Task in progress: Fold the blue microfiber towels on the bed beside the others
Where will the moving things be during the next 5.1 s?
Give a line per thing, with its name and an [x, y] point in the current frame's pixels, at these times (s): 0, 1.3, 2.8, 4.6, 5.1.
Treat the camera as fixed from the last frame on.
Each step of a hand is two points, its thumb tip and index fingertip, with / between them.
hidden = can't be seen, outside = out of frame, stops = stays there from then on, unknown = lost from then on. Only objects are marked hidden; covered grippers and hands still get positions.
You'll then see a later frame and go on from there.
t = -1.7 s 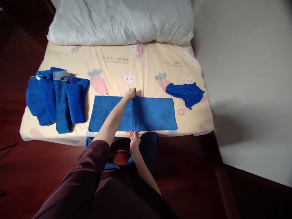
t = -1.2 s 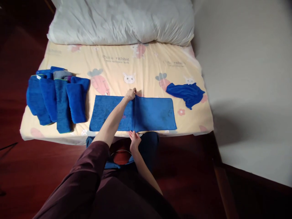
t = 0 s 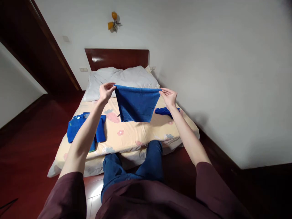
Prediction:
blue microfiber towel: [137, 103] [134, 138] [130, 127] [132, 136] [132, 132]
left hand: [117, 87]/[115, 84] [110, 119]/[108, 119] [119, 138]/[117, 140] [122, 121]/[122, 120] [122, 117]/[121, 115]
right hand: [158, 90]/[160, 88] [154, 114]/[155, 114] [142, 135]/[144, 136] [136, 119]/[137, 119] [140, 116]/[140, 115]

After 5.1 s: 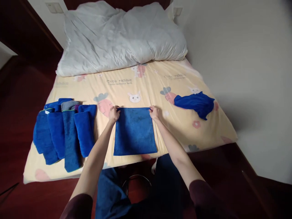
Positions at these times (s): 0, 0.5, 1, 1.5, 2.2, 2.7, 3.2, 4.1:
left hand: [120, 111]/[119, 107] [115, 158]/[114, 154] [113, 158]/[111, 151] [113, 162]/[114, 157] [124, 145]/[123, 135] [131, 131]/[128, 123] [127, 115]/[123, 108] [117, 153]/[115, 150]
right hand: [149, 110]/[148, 108] [154, 152]/[155, 149] [156, 156]/[157, 150] [154, 158]/[156, 156] [145, 143]/[145, 133] [137, 133]/[138, 125] [143, 114]/[147, 107] [154, 150]/[156, 147]

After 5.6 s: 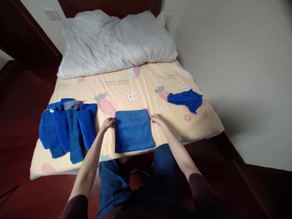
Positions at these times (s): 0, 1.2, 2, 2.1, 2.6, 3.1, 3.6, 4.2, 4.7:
blue microfiber towel: [134, 131] [133, 126] [133, 124] [133, 124] [133, 124] [133, 128] [133, 130] stops
left hand: [116, 120]/[115, 122] [117, 106]/[118, 106] [125, 148]/[127, 139] [125, 150]/[127, 142] [117, 150]/[122, 143] [116, 151]/[122, 146] [115, 155]/[120, 152] [118, 153]/[120, 151] [118, 152]/[118, 150]
right hand: [147, 117]/[149, 119] [145, 104]/[144, 105] [145, 143]/[142, 135] [145, 146]/[142, 138] [150, 144]/[144, 140] [154, 145]/[148, 142] [155, 147]/[150, 144] [152, 145]/[150, 144] [151, 144]/[151, 143]

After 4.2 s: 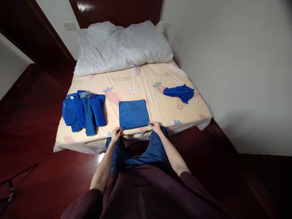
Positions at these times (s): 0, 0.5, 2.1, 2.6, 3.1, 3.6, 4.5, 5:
left hand: [122, 129]/[123, 129] [121, 128]/[122, 128] [121, 126]/[121, 127] [122, 126]/[121, 127] [120, 127]/[118, 123] [124, 133]/[125, 126] [124, 130]/[126, 127] [122, 132]/[125, 130]

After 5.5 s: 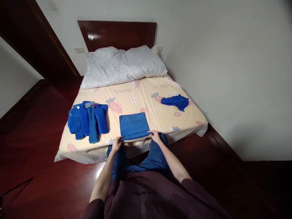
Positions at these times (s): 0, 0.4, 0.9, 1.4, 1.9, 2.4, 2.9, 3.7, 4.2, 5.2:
left hand: [119, 141]/[124, 137] [120, 138]/[120, 137] [120, 137]/[120, 137] [119, 137]/[120, 136] [119, 136]/[119, 136] [120, 142]/[122, 139] [123, 141]/[125, 133] [119, 144]/[123, 137] [120, 139]/[121, 137] [120, 134]/[119, 135]

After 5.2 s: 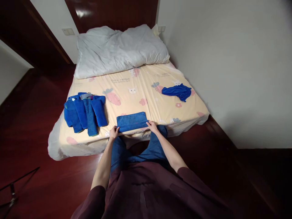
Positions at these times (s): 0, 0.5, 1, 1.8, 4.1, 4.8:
left hand: [119, 127]/[118, 128] [119, 127]/[118, 127] [119, 125]/[119, 126] [122, 133]/[126, 126] [119, 125]/[119, 125] [119, 122]/[118, 124]
right hand: [146, 122]/[150, 126] [145, 121]/[148, 125] [145, 121]/[148, 124] [146, 129]/[141, 123] unknown

